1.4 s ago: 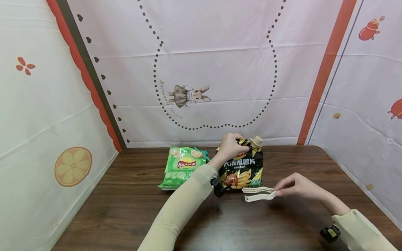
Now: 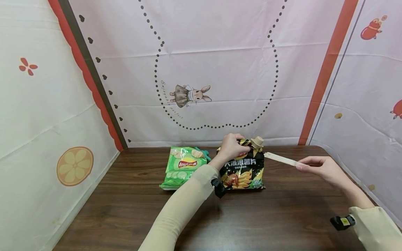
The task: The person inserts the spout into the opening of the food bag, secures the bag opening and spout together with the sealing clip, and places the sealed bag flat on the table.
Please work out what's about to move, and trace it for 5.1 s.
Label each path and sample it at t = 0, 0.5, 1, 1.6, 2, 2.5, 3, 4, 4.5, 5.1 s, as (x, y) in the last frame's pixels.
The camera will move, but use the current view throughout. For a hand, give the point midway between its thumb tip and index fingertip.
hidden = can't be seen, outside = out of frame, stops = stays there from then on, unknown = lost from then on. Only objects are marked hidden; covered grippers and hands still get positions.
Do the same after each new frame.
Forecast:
cream sealing clip: (281, 159) (291, 152) (276, 152) (264, 150) (259, 146) (254, 144) stops
right hand: (296, 167) (305, 162) (290, 160) (278, 157) (272, 154) (267, 152) (264, 150) (260, 150) (258, 149) (257, 146)

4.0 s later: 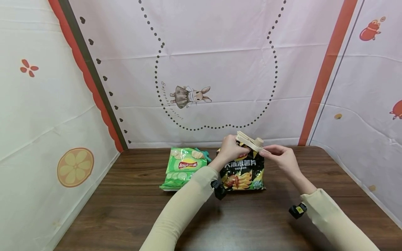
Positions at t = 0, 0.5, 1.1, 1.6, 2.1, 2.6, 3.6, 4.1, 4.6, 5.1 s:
left hand: (248, 147) (248, 148) (246, 148) (247, 148) (247, 147) (246, 150) (245, 150) (248, 147) (241, 138) (241, 137)
right hand: (260, 151) (258, 150) (257, 146) (255, 146) (255, 146) (254, 145) (252, 145) (255, 146) stops

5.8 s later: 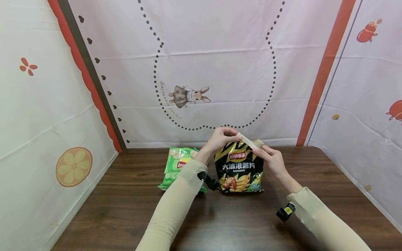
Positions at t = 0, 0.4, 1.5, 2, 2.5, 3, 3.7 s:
cream sealing clip: (251, 144) (252, 145) (254, 141) (256, 141) (257, 146) (255, 148) (251, 152)
beige pour spout with cap: (258, 143) (259, 144) (258, 139) (259, 138) (258, 142) (257, 143) (252, 150)
left hand: (239, 138) (239, 138) (224, 140) (221, 144) (226, 155) (222, 155) (220, 157)
right hand: (251, 148) (252, 149) (252, 145) (255, 152) (257, 157) (256, 159) (262, 163)

